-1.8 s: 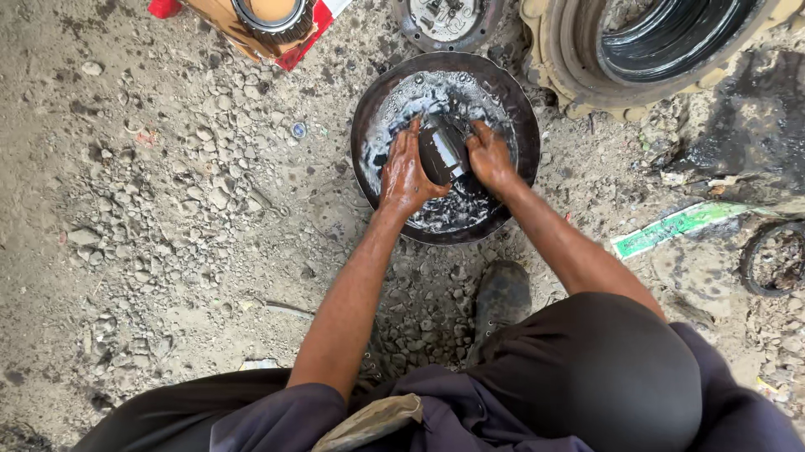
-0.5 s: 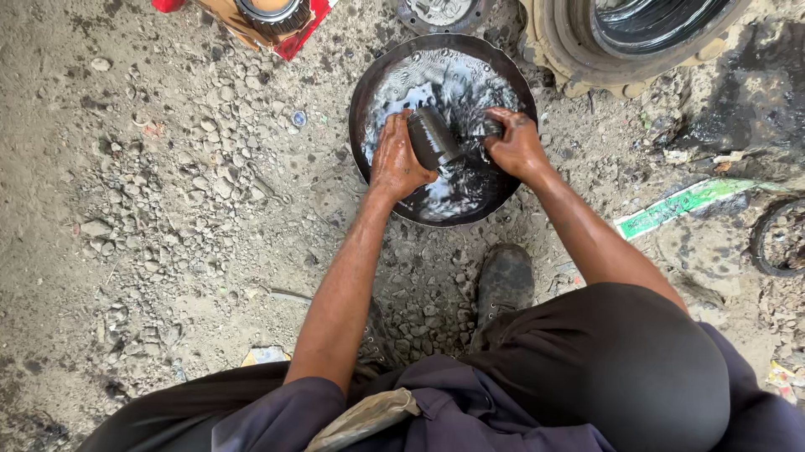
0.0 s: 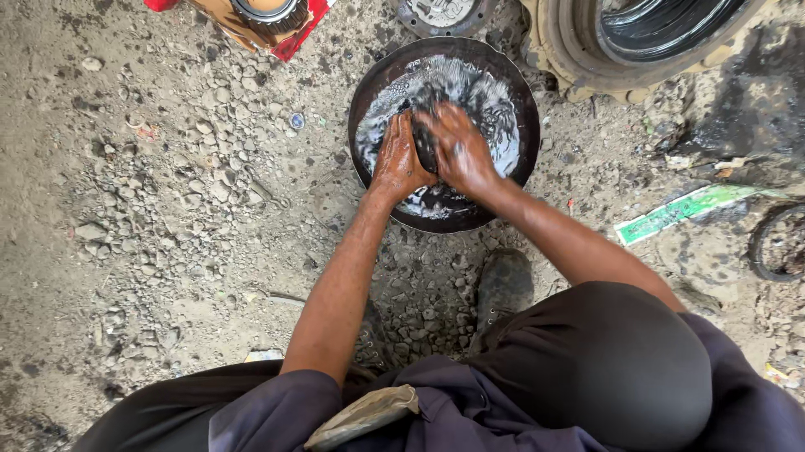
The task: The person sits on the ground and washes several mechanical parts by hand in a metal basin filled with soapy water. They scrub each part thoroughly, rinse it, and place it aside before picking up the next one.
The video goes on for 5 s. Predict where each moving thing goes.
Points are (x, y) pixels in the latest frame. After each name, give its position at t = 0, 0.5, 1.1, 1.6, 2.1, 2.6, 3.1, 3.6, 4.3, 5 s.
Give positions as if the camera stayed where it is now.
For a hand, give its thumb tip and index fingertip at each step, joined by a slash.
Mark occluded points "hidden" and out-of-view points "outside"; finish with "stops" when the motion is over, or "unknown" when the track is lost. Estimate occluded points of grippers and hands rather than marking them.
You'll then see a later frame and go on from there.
dark cylindrical metal sleeve: (425, 141) (433, 143) (433, 139) (432, 138) (442, 130) (437, 126) (449, 129) (452, 142) (438, 137) (423, 136)
dark wet scrubbing rag: (430, 105) (470, 129) (446, 104) (472, 127) (478, 123) (485, 117) (443, 156) (449, 122) (491, 138) (470, 156)
left hand: (437, 178)/(403, 109) (435, 184)/(403, 111) (434, 184)/(403, 114) (430, 187)/(399, 113) (464, 132)/(383, 130) (451, 158)/(405, 102) (454, 175)/(439, 112) (460, 182)/(431, 110) (448, 166)/(416, 109) (407, 120)/(414, 117)
right hand: (440, 140)/(422, 110) (473, 146)/(475, 126) (457, 115)/(459, 95) (485, 153)/(489, 124) (492, 162)/(475, 119) (486, 140)/(484, 107) (464, 161)/(446, 145) (461, 124)/(454, 101) (496, 139)/(506, 137) (489, 167)/(467, 145)

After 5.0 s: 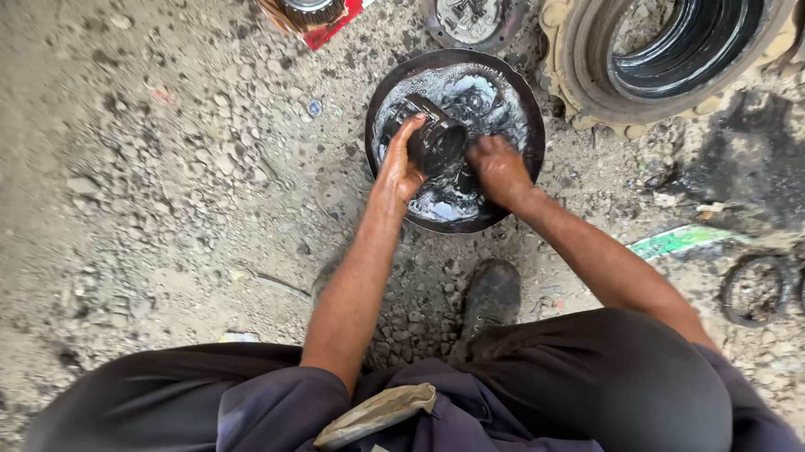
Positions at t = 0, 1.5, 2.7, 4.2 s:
dark cylindrical metal sleeve: (434, 138) (479, 145) (449, 141) (451, 147)
dark wet scrubbing rag: (473, 166) hidden (449, 176) hidden
left hand: (421, 120)/(427, 118) (477, 137)/(473, 143) (448, 126)/(448, 134) (451, 122)/(448, 132)
right hand: (490, 178)/(471, 154) (449, 168)/(444, 164) (462, 182)/(452, 157) (469, 184)/(460, 181)

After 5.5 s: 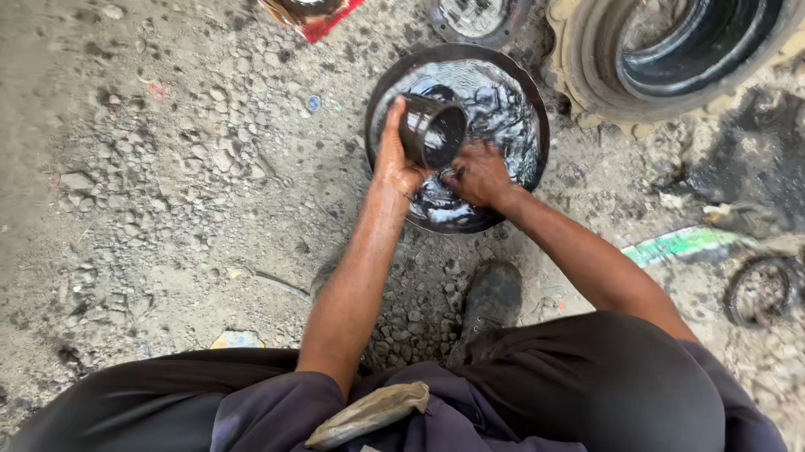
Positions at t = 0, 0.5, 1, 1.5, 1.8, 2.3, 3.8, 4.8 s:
dark cylindrical metal sleeve: (431, 131) (438, 130) (454, 136) (458, 126) (469, 132) (473, 120) (438, 115) (456, 124)
dark wet scrubbing rag: hidden hidden (487, 142) hidden hidden hidden (499, 158) (495, 151)
left hand: (398, 105)/(425, 112) (400, 104)/(427, 111) (427, 108)/(446, 114) (450, 104)/(460, 113) (467, 110)/(464, 115) (479, 98)/(477, 93) (403, 87)/(425, 89) (421, 93)/(449, 101)
right hand: (444, 182)/(453, 163) (471, 193)/(454, 158) (503, 147)/(504, 131) (487, 155)/(488, 161) (478, 174)/(471, 162) (468, 150)/(462, 135) (508, 167)/(509, 147) (497, 146)/(487, 138)

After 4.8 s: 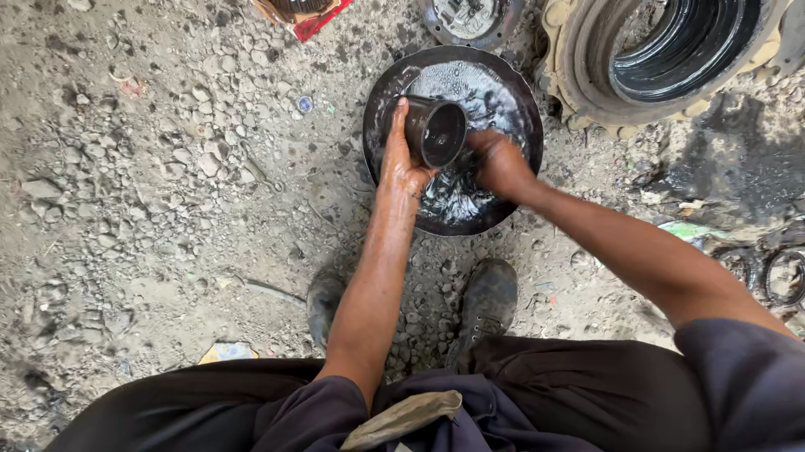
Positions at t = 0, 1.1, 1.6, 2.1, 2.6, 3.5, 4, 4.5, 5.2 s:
dark cylindrical metal sleeve: (434, 132) (451, 139) (420, 126) (414, 121) (436, 128) (442, 143) (447, 148) (450, 151) (410, 137)
dark wet scrubbing rag: (470, 158) hidden hidden (470, 160) (459, 159) (462, 160) (477, 117) (461, 151) (468, 141)
left hand: (400, 101)/(426, 109) (460, 123)/(455, 122) (422, 106)/(420, 105) (436, 117)/(385, 98) (445, 157)/(410, 94) (442, 182)/(431, 105) (437, 186)/(435, 117) (436, 183)/(452, 119) (438, 144)/(390, 109)
right hand: (473, 154)/(463, 146) (454, 163)/(448, 162) (466, 156)/(450, 141) (489, 157)/(477, 149) (477, 168)/(461, 147) (461, 173)/(463, 164) (470, 130)/(470, 107) (456, 153)/(462, 160) (464, 143)/(478, 125)

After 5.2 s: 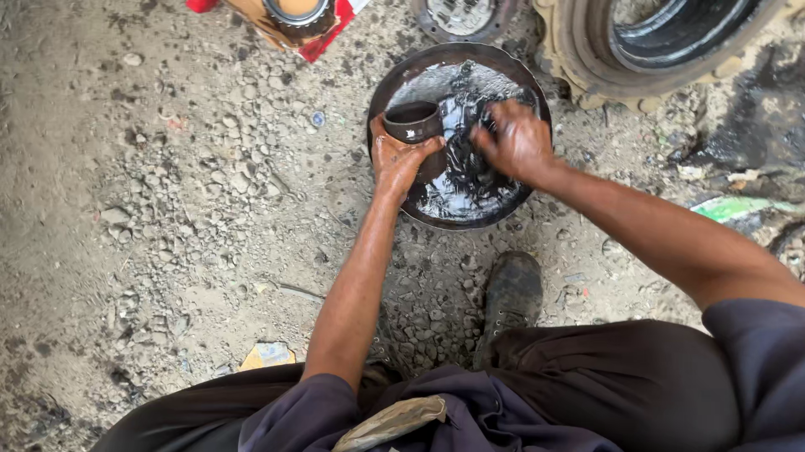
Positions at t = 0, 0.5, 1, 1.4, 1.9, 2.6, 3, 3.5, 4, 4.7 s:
dark cylindrical metal sleeve: (416, 137) (423, 133) (429, 134) (431, 133) (451, 128) (463, 131) (456, 119) (451, 138) (445, 124) (425, 126)
dark wet scrubbing rag: (481, 133) (479, 126) (485, 129) (490, 132) (454, 162) hidden hidden hidden (465, 165) (455, 172)
left hand: (443, 141)/(395, 111) (412, 117)/(416, 114) (394, 107)/(423, 111) (401, 109)/(427, 114) (427, 109)/(442, 118) (452, 114)/(459, 125) (427, 114)/(448, 109) (436, 116)/(446, 121) (426, 113)/(432, 116) (398, 112)/(410, 109)
right hand: (476, 135)/(490, 116) (464, 166)/(467, 154) (501, 161)/(471, 150) (496, 121)/(492, 110) (467, 159)/(452, 143) (453, 153)/(452, 143) (472, 147)/(459, 126) (463, 156)/(444, 149) (467, 162)/(458, 153) (472, 168)/(453, 149)

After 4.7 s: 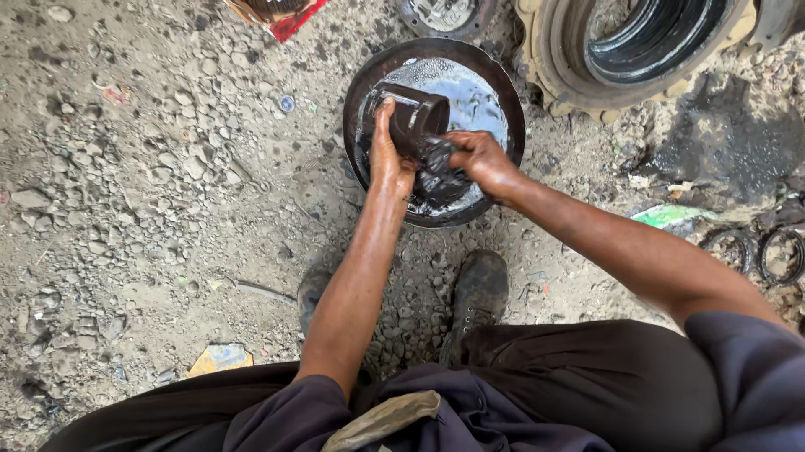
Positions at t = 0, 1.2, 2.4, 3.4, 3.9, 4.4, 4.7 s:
dark cylindrical metal sleeve: (414, 121) (412, 127) (423, 123) (427, 139) (430, 126) (416, 126) (446, 124)
dark wet scrubbing rag: (440, 169) (472, 130) (477, 128) (469, 124) (476, 122) (441, 129) (453, 142)
left hand: (389, 103)/(398, 101) (438, 142)/(384, 101) (441, 152)/(401, 95) (453, 155)/(406, 98) (400, 106)/(392, 101) (387, 105)/(414, 106) (424, 112)/(410, 116)
right hand: (458, 167)/(440, 146) (470, 127)/(465, 112) (482, 130)/(482, 108) (465, 120)/(456, 100) (476, 154)/(463, 128) (456, 130)/(451, 120) (447, 159)/(439, 153)

